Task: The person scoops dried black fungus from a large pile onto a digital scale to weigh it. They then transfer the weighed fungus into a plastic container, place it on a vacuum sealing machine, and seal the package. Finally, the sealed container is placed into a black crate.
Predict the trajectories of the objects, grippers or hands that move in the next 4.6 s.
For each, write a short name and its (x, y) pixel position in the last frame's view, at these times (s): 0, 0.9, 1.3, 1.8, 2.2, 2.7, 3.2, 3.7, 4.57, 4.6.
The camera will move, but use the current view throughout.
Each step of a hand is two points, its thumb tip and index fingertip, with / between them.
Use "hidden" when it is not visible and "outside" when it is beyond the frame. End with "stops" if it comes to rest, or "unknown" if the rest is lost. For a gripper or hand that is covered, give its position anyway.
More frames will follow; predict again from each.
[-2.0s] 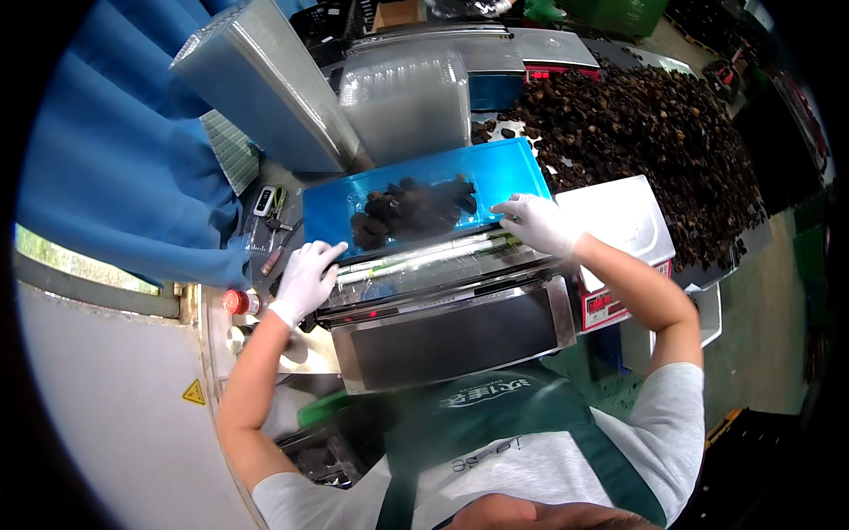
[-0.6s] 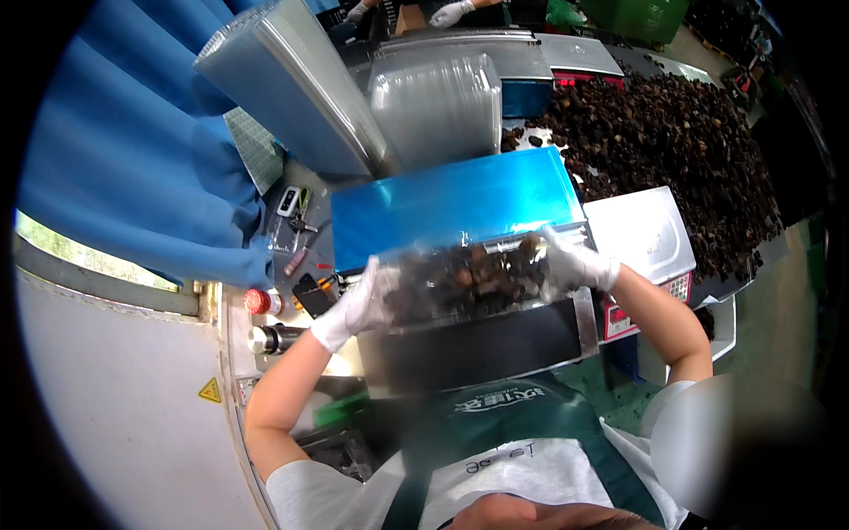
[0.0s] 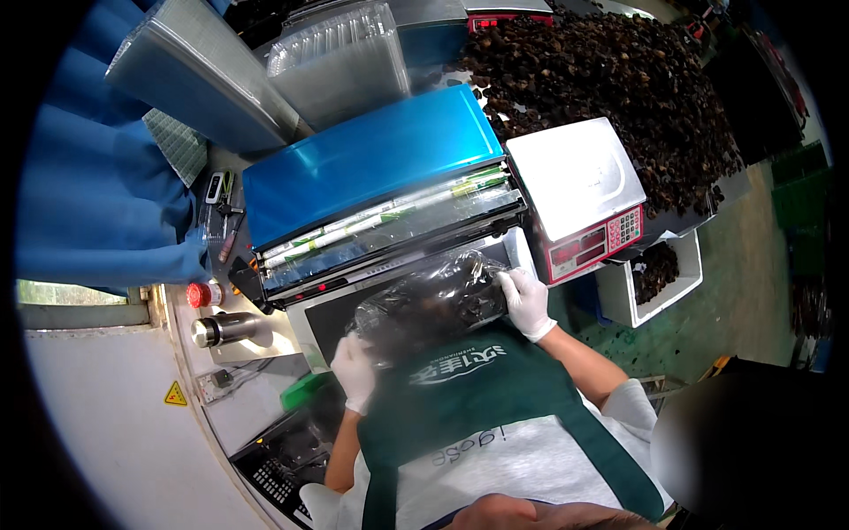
clear plastic tray of black fungus: (431, 307) (555, 331) (410, 318) (364, 502) (343, 510) hidden hidden hidden hidden hidden
clear plastic tray: hidden hidden hidden hidden hidden hidden hidden (493, 32) (552, 187) (552, 187)
sheet of clear cling film: (431, 302) (556, 331) (411, 316) (364, 502) (343, 510) hidden hidden hidden hidden hidden
left hand: (349, 337)/(364, 350) (529, 349)/(526, 334) (389, 372)/(403, 318) (351, 523)/(365, 520) (369, 489)/(365, 495) (279, 159)/(282, 144) (300, 71)/(302, 71) (470, 62)/(473, 56) (634, 167)/(624, 142) (633, 162)/(621, 139)
right hand: (506, 274)/(508, 281) (503, 312)/(500, 311) (449, 260)/(427, 244) (380, 358)/(351, 341) (407, 335)/(379, 327) (468, 314)/(450, 292) (516, 313)/(510, 292) (529, 299)/(521, 283) (636, 201)/(636, 180) (645, 192)/(646, 173)

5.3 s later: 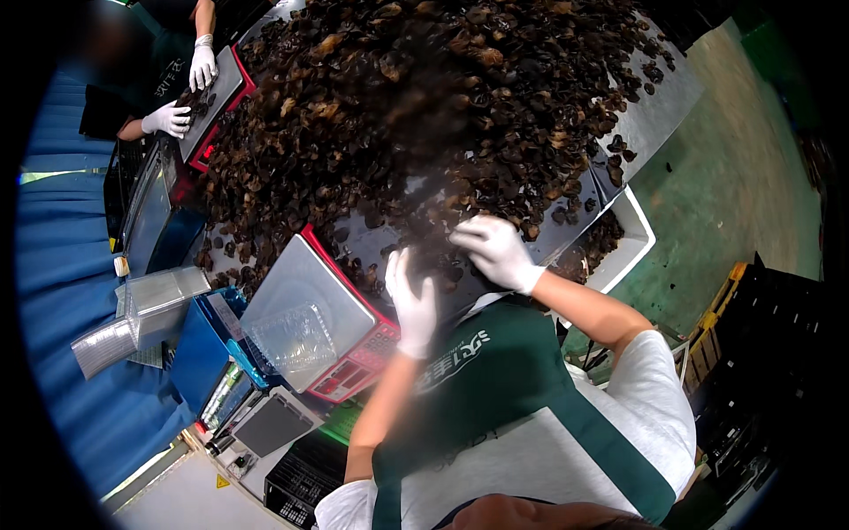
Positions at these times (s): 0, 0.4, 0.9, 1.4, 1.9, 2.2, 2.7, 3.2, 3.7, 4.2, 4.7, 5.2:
handful of black fungus: hidden hidden hidden hidden hidden hidden hidden (441, 212) (422, 213) (296, 319) (287, 328) (301, 318)
left hand: (426, 281)/(400, 251) (445, 283)/(389, 254) (439, 287)/(418, 261) (427, 294)/(393, 271) (426, 297)/(392, 273) (430, 293)/(396, 270) (430, 293)/(393, 271) (446, 252)/(388, 221) (437, 232)/(412, 193) (317, 337)/(282, 301) (289, 345)/(251, 314) (311, 346)/(265, 315)
right hand: (475, 250)/(460, 235) (459, 201)/(463, 172) (487, 199)/(481, 189) (468, 211)/(458, 210) (455, 233)/(455, 229) (451, 229)/(447, 226) (531, 262)/(524, 243) (469, 214)/(467, 156) (434, 221)/(413, 193) (312, 326)/(277, 299) (314, 347)/(284, 308) (318, 321)/(286, 293)

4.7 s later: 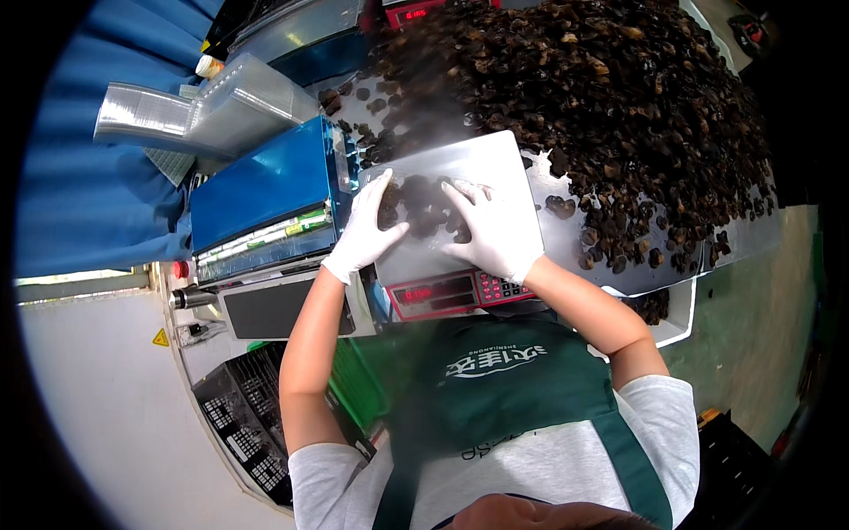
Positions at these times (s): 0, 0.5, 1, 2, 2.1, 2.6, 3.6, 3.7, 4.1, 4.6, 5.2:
handful of black fungus: (422, 208) (445, 208) (441, 204) (432, 208) (431, 208) (464, 203) (464, 203) (464, 203) (464, 203) (464, 203) hidden
handful of black fungus: hidden hidden hidden hidden hidden hidden hidden hidden (590, 171) (592, 176) (462, 199)
left hand: (405, 228)/(389, 170) (435, 241)/(410, 180) (421, 215)/(404, 176) (403, 202)/(400, 196) (400, 203)/(398, 200) (425, 192)/(435, 186) (552, 223)/(555, 212) (551, 211)/(552, 200) (550, 165)/(541, 146) (577, 199)/(571, 159) (439, 221)/(443, 179)
right hand: (449, 243)/(450, 184) (470, 219)/(462, 172) (463, 223)/(463, 198) (472, 204)/(465, 182) (467, 207)/(459, 185) (524, 209)/(502, 192) (595, 229)/(596, 217) (614, 224)/(615, 211) (612, 173)/(612, 153) (593, 193)/(582, 160) (477, 206)/(452, 172)

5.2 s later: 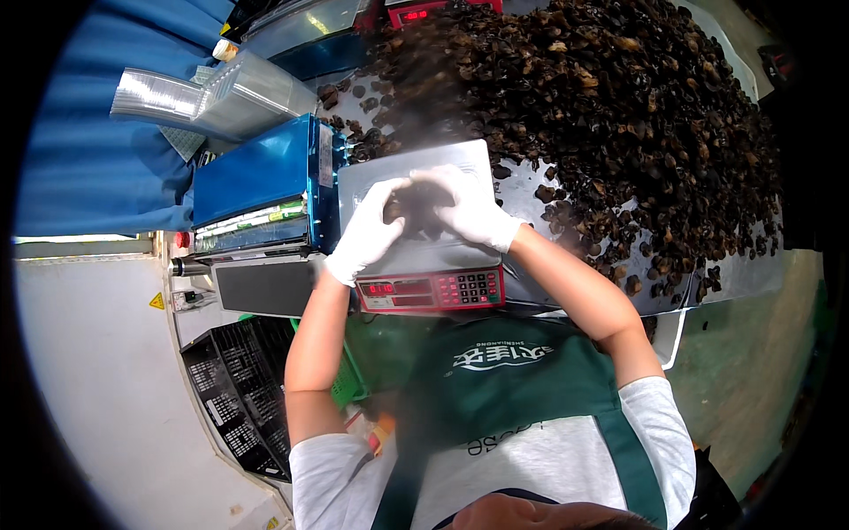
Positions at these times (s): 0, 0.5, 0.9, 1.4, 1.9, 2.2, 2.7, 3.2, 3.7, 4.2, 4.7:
clear plastic tray: (419, 212) (419, 212) (419, 212) (419, 212) (419, 212) (419, 212) (425, 214) (277, 186) (247, 183) (240, 185) (240, 185)
handful of black fungus: (418, 205) (402, 219) (415, 215) (415, 215) (415, 215) (415, 215) (423, 213) (269, 189) (243, 185) stops
sheet of clear cling film: hidden hidden hidden hidden hidden hidden hidden hidden (273, 228) (273, 224) (215, 212)
left hand: (402, 223)/(410, 183) (411, 240)/(398, 183) (409, 238)/(403, 190) (365, 223)/(347, 192) (320, 224)/(317, 205) (324, 228)/(324, 211) (375, 250)/(366, 227) (247, 223)/(243, 200) (225, 209)/(228, 193) (210, 233)/(225, 232) (152, 234)/(155, 230)
right hand: (441, 212)/(418, 177) (423, 242)/(413, 199) (412, 239)/(410, 193) (562, 233)/(572, 208) (593, 215)/(605, 203) (599, 209)/(606, 201) (489, 201)/(494, 182) (327, 158)/(331, 142) (290, 179)/(301, 169) (309, 222)/(297, 217) (241, 178)/(248, 170)

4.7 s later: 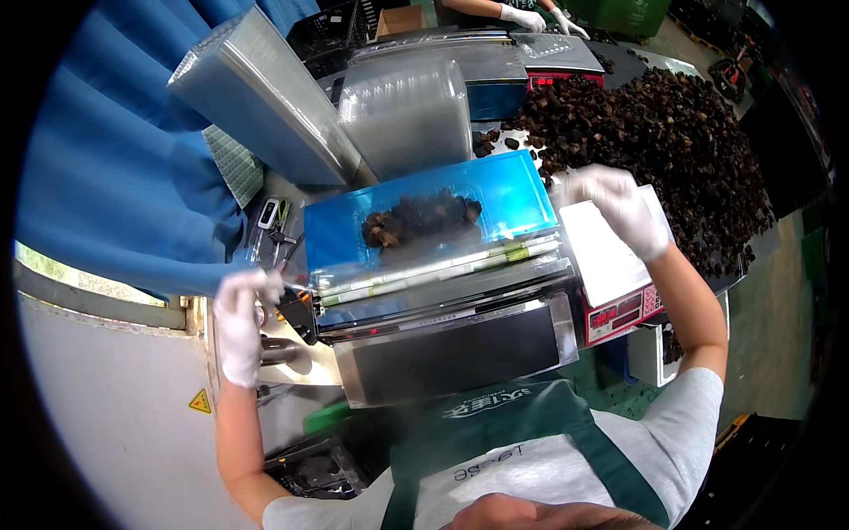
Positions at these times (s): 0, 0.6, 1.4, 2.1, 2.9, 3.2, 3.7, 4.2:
clear plastic tray: (421, 221) (426, 227) (465, 361) (511, 390) (488, 431) (361, 461) (308, 460) hidden
handful of black fungus: (422, 221) (428, 227) (465, 361) (511, 391) (478, 453) (349, 495) hidden hidden
sheet of clear cling film: (424, 249) (427, 230) (464, 357) (511, 389) (490, 425) (361, 458) (308, 460) hidden
left hand: (251, 286)/(262, 279) (347, 212)/(372, 223) (395, 388)/(400, 399) (504, 412)/(505, 404) (457, 461)/(469, 429) (339, 495)/(327, 481) (300, 464)/(299, 474) (288, 327)/(274, 305)
right hand: (577, 187)/(555, 183) (493, 182)/(485, 196) (544, 337)/(544, 338) (547, 391)/(549, 388) (516, 381)/(495, 370) (407, 484)/(370, 458) (449, 431)/(433, 414) (538, 385)/(528, 374)

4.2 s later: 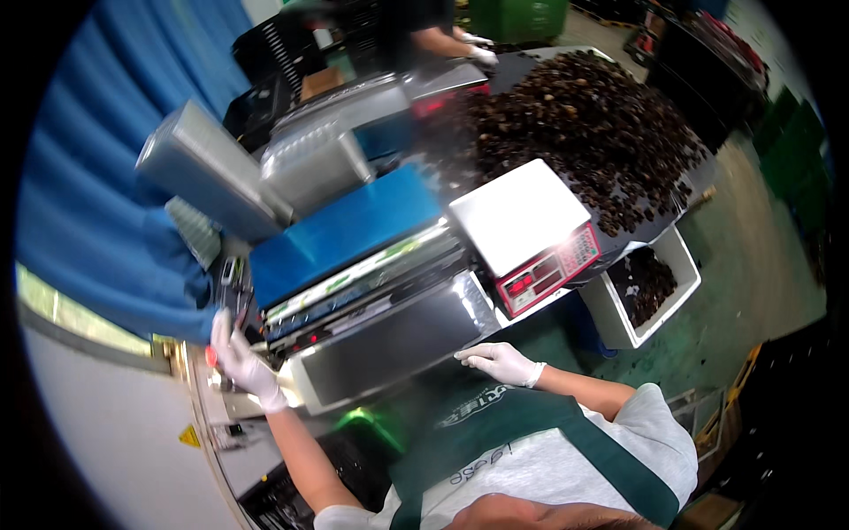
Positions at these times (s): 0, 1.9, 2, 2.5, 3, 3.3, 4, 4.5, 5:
clear plastic tray: hidden (474, 211) (494, 204) stops
left hand: (235, 329)/(224, 314) (524, 230)/(528, 211) (561, 212)/(561, 196) (558, 186)/(551, 175) (566, 197)/(563, 190) (588, 191)/(575, 181) (567, 209)/(557, 199) (571, 216)/(558, 204) (569, 218)/(557, 207)
right hand: (469, 362)/(459, 356) (591, 197)/(595, 179) (581, 196)/(581, 186) (642, 185)/(638, 177) (615, 189)/(612, 179) (593, 186)/(587, 176) (619, 169)/(618, 150) (629, 198)/(625, 187) (633, 190)/(632, 187)

